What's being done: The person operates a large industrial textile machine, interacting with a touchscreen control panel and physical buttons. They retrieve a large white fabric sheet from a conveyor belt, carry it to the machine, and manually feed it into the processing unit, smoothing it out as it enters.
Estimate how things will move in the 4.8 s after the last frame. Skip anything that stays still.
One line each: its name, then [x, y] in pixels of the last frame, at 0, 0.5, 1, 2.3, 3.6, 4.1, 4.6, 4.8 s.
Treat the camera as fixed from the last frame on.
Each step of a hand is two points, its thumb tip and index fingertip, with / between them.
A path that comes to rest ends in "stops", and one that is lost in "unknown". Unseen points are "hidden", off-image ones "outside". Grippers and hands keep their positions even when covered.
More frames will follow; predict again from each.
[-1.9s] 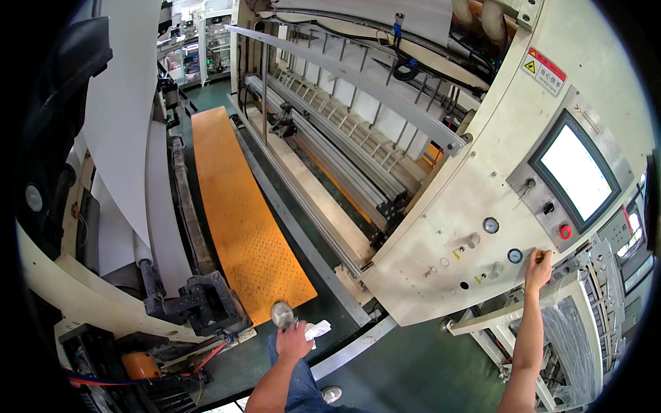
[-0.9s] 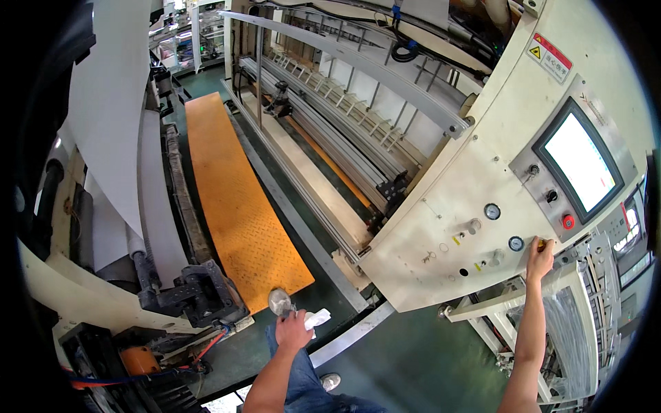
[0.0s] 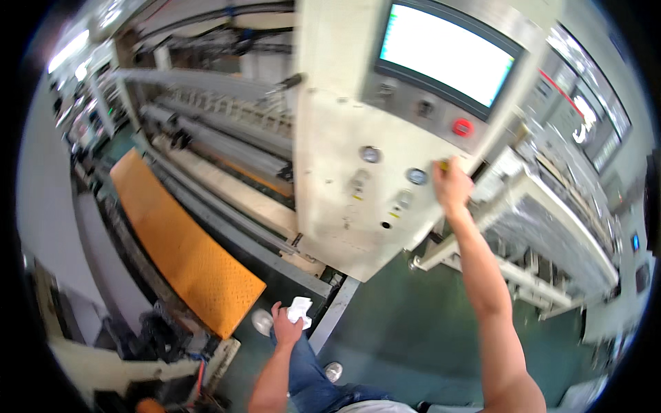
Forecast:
crumpled white tissue wad: [299, 311] hidden hidden [409, 339] [469, 204] [511, 138] [544, 126] [558, 128]
long white fabric sheet: hidden hidden hidden [467, 120] hidden hidden [605, 159] [603, 161]
left hand: [299, 319]/[288, 310] [309, 367]/[305, 358] [361, 318]/[356, 312] [412, 326]/[400, 326] [468, 205]/[465, 201] [519, 127]/[508, 102] [557, 108]/[553, 104] [573, 112]/[568, 107]
right hand: [437, 163]/[446, 166] [436, 182]/[440, 177] [505, 104]/[503, 105] [449, 82]/[445, 83] unknown

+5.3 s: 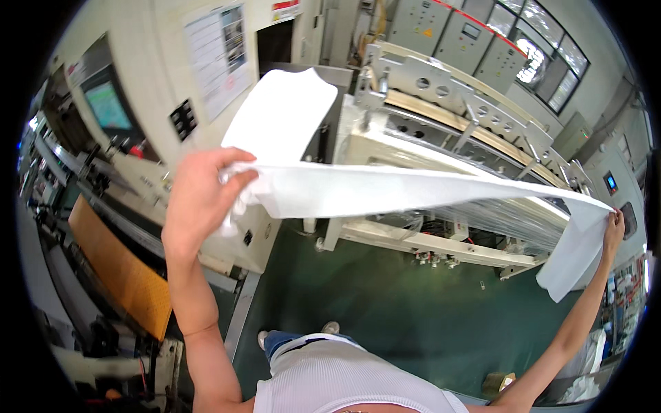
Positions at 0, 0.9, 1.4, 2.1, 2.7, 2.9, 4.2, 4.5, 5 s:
crumpled white tissue wad: [238, 201] [139, 398] [113, 353] [87, 310] [88, 300] [90, 304] [91, 308] stops
long white fabric sheet: [393, 189] [208, 354] [139, 293] [127, 256] [122, 245] [118, 243] [123, 252] [118, 251] [125, 252]
left hand: [245, 175]/[243, 161] [132, 380]/[129, 375] [107, 335]/[107, 332] [88, 291]/[89, 287] [90, 282]/[92, 279] [92, 287]/[94, 284] [94, 291]/[96, 289] stops
right hand: [613, 210]/[613, 207] [282, 266]/[279, 258] [129, 198]/[131, 182] [140, 154]/[147, 132] [122, 142]/[126, 116] [114, 126]/[119, 97] [115, 137]/[122, 108] [114, 121]/[121, 89] [117, 135]/[126, 108]

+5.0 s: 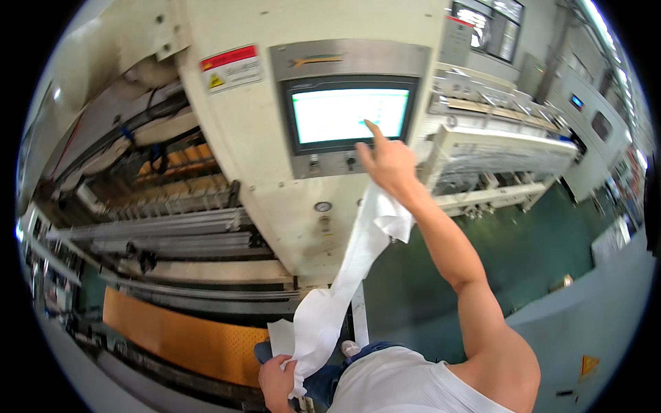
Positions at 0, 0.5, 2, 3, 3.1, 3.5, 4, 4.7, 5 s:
crumpled white tissue wad: [297, 385] [297, 387] [297, 389] [300, 387] [300, 388] [300, 388] [286, 379] [210, 307] [217, 283]
long white fabric sheet: [348, 279] [347, 280] [327, 281] [351, 291] [346, 290] [344, 283] [370, 282] [352, 270] [354, 243]
left hand: [294, 363]/[287, 360] [294, 364]/[287, 360] [292, 365]/[287, 361] [298, 362]/[291, 358] [297, 363]/[290, 359] [298, 362]/[291, 359] [283, 357]/[271, 354] [218, 284]/[212, 279] [225, 267]/[219, 261]
right hand: [360, 147]/[367, 120] [355, 139]/[361, 108] [317, 133]/[325, 100] [366, 166]/[372, 140] [368, 166]/[376, 141] [372, 161]/[380, 137] [391, 213]/[393, 203] [488, 193]/[486, 186] [504, 179]/[504, 176]

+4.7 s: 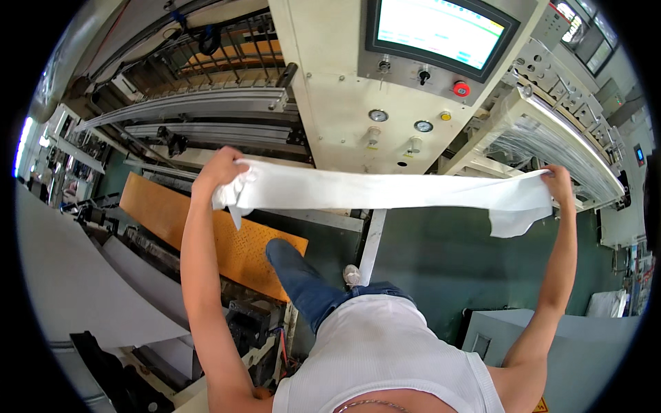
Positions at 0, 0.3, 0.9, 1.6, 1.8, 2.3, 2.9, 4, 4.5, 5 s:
crumpled white tissue wad: [231, 191] [245, 167] [293, 184] [344, 233] [342, 236] [336, 245] [452, 252] [428, 209] [486, 225] [543, 227]
long white fabric sheet: [393, 190] [403, 163] [452, 196] [479, 231] [466, 238] [469, 207] [529, 236] [532, 248] [563, 250] [589, 253]
left hand: [247, 168]/[242, 163] [260, 152]/[255, 144] [313, 173]/[315, 167] [340, 221]/[344, 216] [330, 231]/[336, 223] [334, 237]/[341, 232] [436, 210]/[467, 220] [431, 189]/[432, 197] [496, 215]/[492, 220] [549, 199]/[549, 201]
right hand: [544, 177]/[544, 169] [562, 173]/[562, 171] [596, 217]/[597, 215] [508, 296]/[504, 294] [488, 265]/[479, 236] [528, 216]/[517, 197] [586, 294]/[586, 267] [579, 306]/[579, 293] [599, 290]/[599, 280] [616, 290]/[615, 281]

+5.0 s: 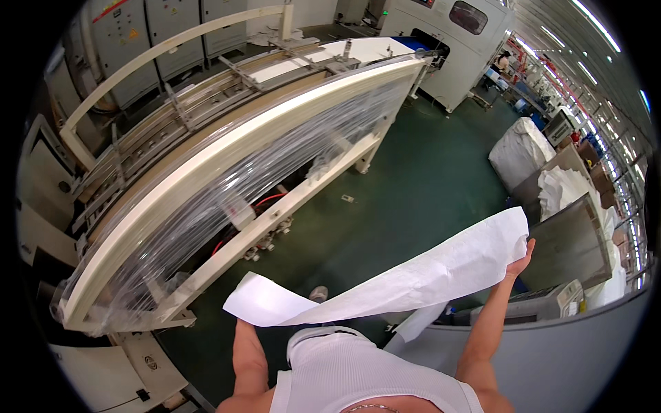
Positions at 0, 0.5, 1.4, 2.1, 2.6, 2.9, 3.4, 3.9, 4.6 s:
crumpled white tissue wad: [252, 367] [334, 280] [367, 164] [440, 95] [392, 57] [359, 38] [308, 55] [303, 68] [282, 79]
long white fabric sheet: [403, 287] [447, 210] [456, 127] [468, 95] [409, 39] [389, 29] [344, 45] [339, 56] [328, 55]
left hand: [246, 287]/[257, 275] [338, 263]/[335, 243] [364, 145]/[356, 145] [439, 91]/[442, 89] [388, 45]/[379, 47] [359, 26]/[347, 29] [305, 45]/[296, 49] [299, 60]/[289, 64] [281, 73]/[277, 76]
right hand: [532, 241]/[518, 228] [536, 202]/[525, 192] [521, 122]/[513, 117] [523, 103]/[518, 101] [468, 45]/[461, 44] [432, 31]/[427, 31] [384, 39]/[386, 44] [367, 47]/[367, 45] [310, 68]/[299, 67]

